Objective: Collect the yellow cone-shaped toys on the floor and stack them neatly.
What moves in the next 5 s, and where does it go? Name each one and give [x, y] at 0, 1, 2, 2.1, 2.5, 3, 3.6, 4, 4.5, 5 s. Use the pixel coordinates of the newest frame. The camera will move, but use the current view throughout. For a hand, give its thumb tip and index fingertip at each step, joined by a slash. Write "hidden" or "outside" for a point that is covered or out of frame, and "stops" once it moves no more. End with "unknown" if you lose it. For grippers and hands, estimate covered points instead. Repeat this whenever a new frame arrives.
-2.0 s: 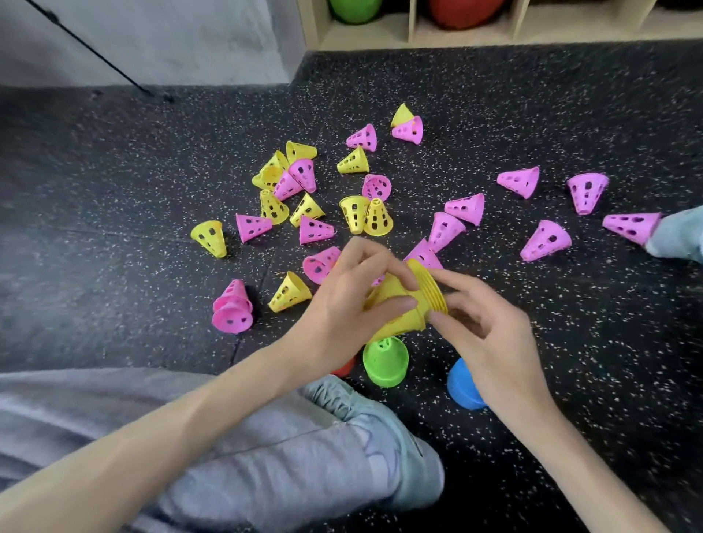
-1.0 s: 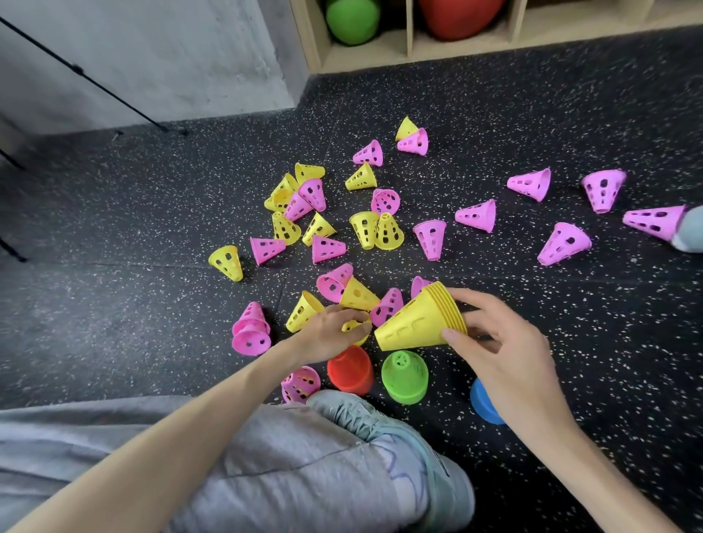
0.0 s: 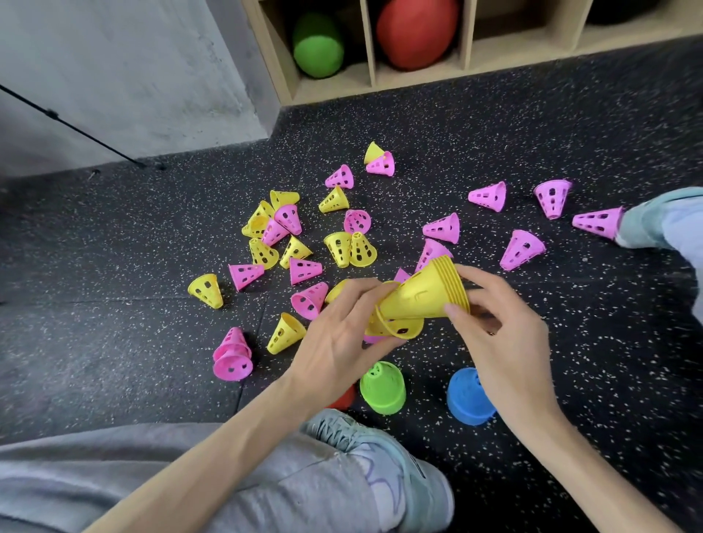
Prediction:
stack of yellow cones: [428, 292] [411, 306] [424, 302] [436, 289] [477, 265] [399, 314] [470, 292] [478, 287] [523, 270] [563, 288]
yellow perforated cone: [286, 333] [286, 333] [300, 311] [320, 291] [382, 297] [383, 325] hidden hidden hidden hidden
yellow perforated cone: [337, 291] [337, 291] [337, 291] [337, 291] [337, 291] [337, 291] [337, 291] [379, 281] [478, 273] outside
left hand: [403, 336]/[390, 282] [313, 305]/[307, 285] [309, 327]/[290, 301] [332, 307]/[310, 278] [386, 320]/[374, 258] [397, 348]/[382, 289] [367, 283]/[366, 263] [363, 289]/[359, 278] [434, 257]/[428, 260] [505, 291]/[509, 283]
right hand: [448, 308]/[451, 268] [428, 327]/[432, 284] [442, 321]/[443, 280] [457, 311]/[463, 267] [496, 292]/[515, 244] [424, 340]/[423, 292] [484, 311]/[495, 269] [490, 305]/[500, 264] [536, 290]/[559, 248] [565, 318]/[605, 270]

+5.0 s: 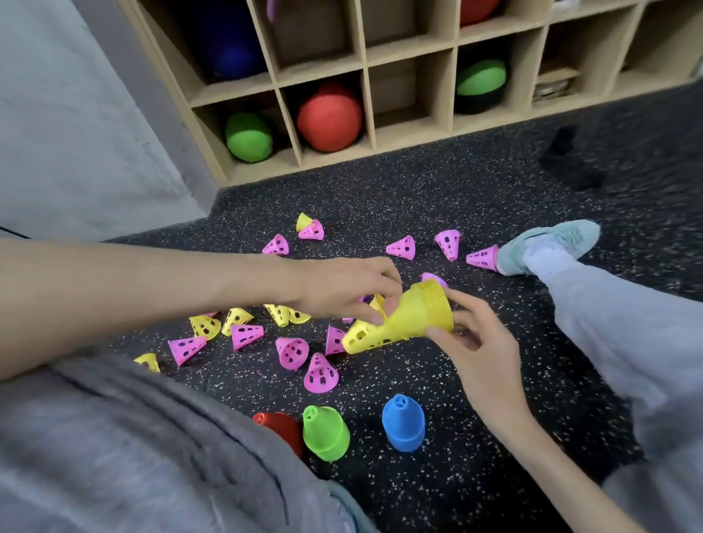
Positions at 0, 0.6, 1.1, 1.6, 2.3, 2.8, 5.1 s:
stack of yellow cones: [420, 311] [411, 312] [404, 308] [390, 315] [393, 310] [433, 285] hidden
yellow perforated cone: [370, 330] [388, 315] hidden hidden hidden hidden hidden
yellow perforated cone: [299, 315] [299, 315] [299, 315] [299, 315] [308, 296] [370, 286] hidden
yellow perforated cone: [278, 314] [278, 314] [279, 308] [279, 302] [279, 293] [279, 281] hidden
left hand: [385, 320]/[387, 314] [410, 304]/[426, 283] [364, 287]/[375, 268] [298, 319]/[296, 293] [301, 297]/[303, 285] [352, 282]/[355, 267] unknown
right hand: [427, 333]/[439, 295] [424, 333]/[439, 298] [411, 328]/[429, 297] [393, 336]/[407, 304] [398, 329]/[411, 300] [436, 302]/[458, 275] unknown

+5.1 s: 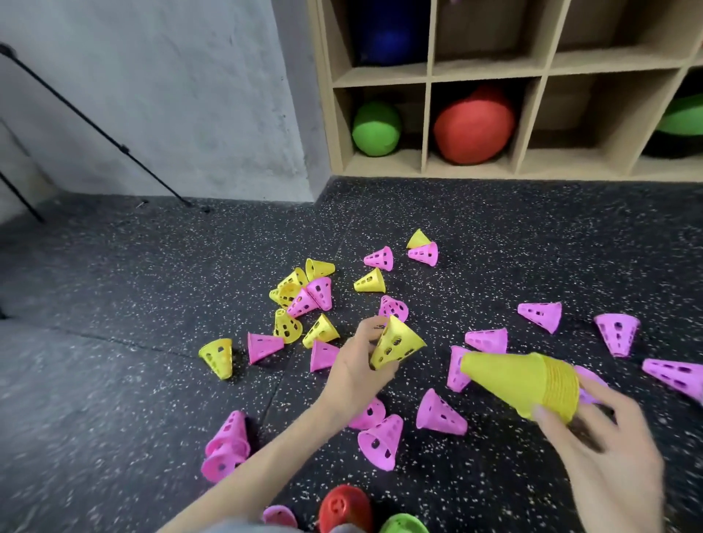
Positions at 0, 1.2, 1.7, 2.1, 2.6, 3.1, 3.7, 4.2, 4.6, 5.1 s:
stack of yellow cones: hidden [305, 346] [300, 356] [316, 358] [343, 297] [449, 98] outside [560, 158] [478, 274] [460, 301]
yellow perforated cone: [218, 357] [218, 357] [222, 351] [216, 355] [261, 307] [311, 194] outside [522, 178] [453, 282] hidden

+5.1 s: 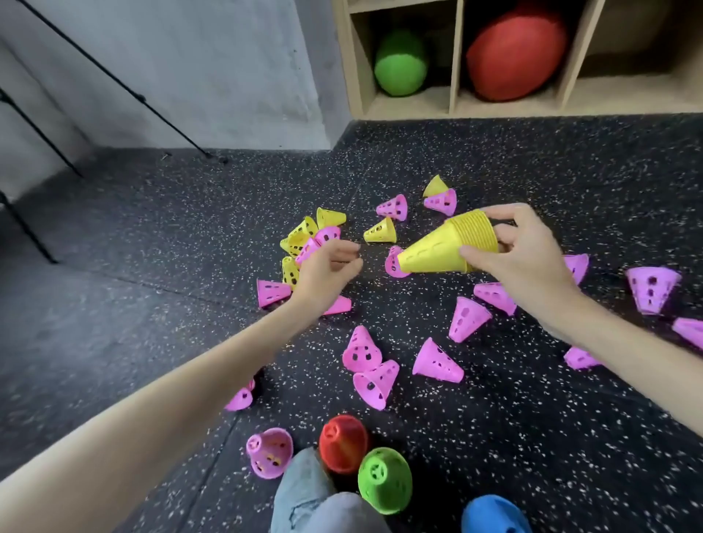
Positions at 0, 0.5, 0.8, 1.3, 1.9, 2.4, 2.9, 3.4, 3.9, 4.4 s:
stack of yellow cones: [451, 244] [446, 277] [449, 278] [457, 280] [444, 275] [436, 280] [437, 287] [440, 281] [459, 265] [468, 259]
yellow perforated cone: [327, 278] [327, 278] [331, 277] [350, 288] [406, 292] [415, 292] hidden hidden hidden hidden
yellow perforated cone: [290, 271] [290, 271] [290, 271] [290, 271] [290, 271] [290, 271] [293, 268] [295, 277] [330, 258] [427, 279]
left hand: [360, 260]/[359, 250] [335, 287]/[329, 263] [343, 279]/[336, 257] [365, 295]/[348, 269] [431, 301]/[413, 264] [437, 299]/[422, 269] [316, 265]/[299, 249] [295, 282]/[296, 258] [322, 260]/[326, 249] [407, 282]/[414, 265]
right hand: [462, 253]/[478, 216] [455, 283]/[470, 256] [458, 283]/[470, 258] [463, 286]/[478, 261] [447, 283]/[458, 255] [436, 291]/[452, 258] [440, 295]/[454, 262] [443, 289]/[456, 257] [460, 275]/[481, 245] [463, 270]/[478, 241]

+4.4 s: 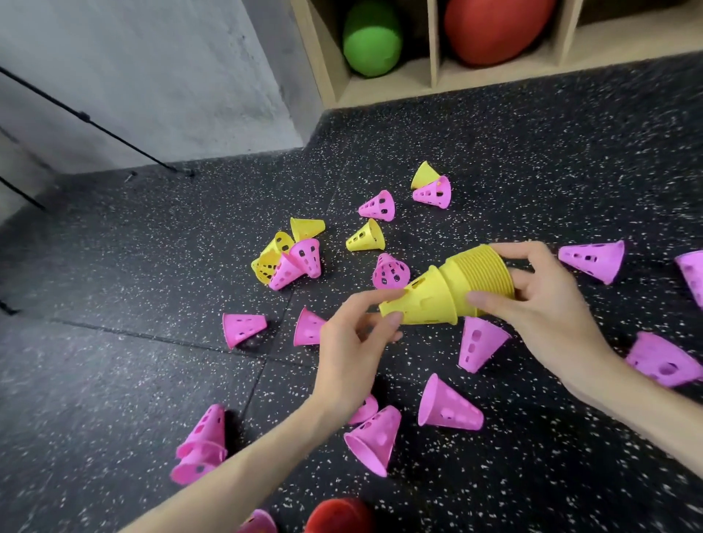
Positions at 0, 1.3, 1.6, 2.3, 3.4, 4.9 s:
stack of yellow cones: [472, 280] [460, 277] [451, 270] [414, 250] [398, 272] [391, 253]
yellow perforated cone: [367, 236] [371, 245] [369, 246] [377, 273] hidden hidden
yellow perforated cone: [267, 266] [267, 266] [267, 266] [267, 266] [269, 264] [353, 280]
left hand: [395, 317]/[400, 295] [366, 263]/[371, 238] [365, 259]/[365, 234] [388, 295]/[376, 250] [265, 251]/[276, 230] [362, 296]/[352, 248]
right hand: [468, 298]/[484, 254] [464, 287]/[480, 251] [454, 281]/[470, 245] [411, 270]/[420, 230] [398, 286]/[407, 247] [383, 275]/[401, 231]

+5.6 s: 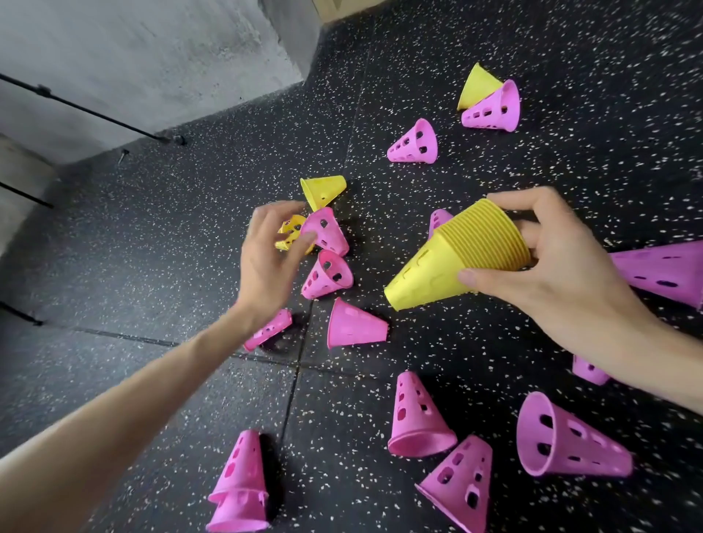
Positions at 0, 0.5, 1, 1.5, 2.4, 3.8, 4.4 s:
stack of yellow cones: [461, 254] [465, 260] [494, 210] [571, 181] [523, 200] outside [700, 179]
yellow perforated cone: [291, 232] [296, 227] [288, 214] [446, 233] hidden hidden hidden
yellow perforated cone: [322, 191] [322, 191] [322, 191] [322, 191] [322, 191] [506, 248] [530, 259]
left hand: [312, 231]/[302, 204] [302, 257]/[288, 214] [311, 230]/[269, 194] [487, 262]/[444, 180] [380, 198]/[376, 172] [514, 206]/[547, 209] [561, 239]/[567, 196]
right hand: [455, 274]/[484, 204] [458, 279]/[485, 213] [488, 231]/[528, 157] [563, 214]/[623, 108] [528, 221]/[567, 130] outside [676, 227]/outside

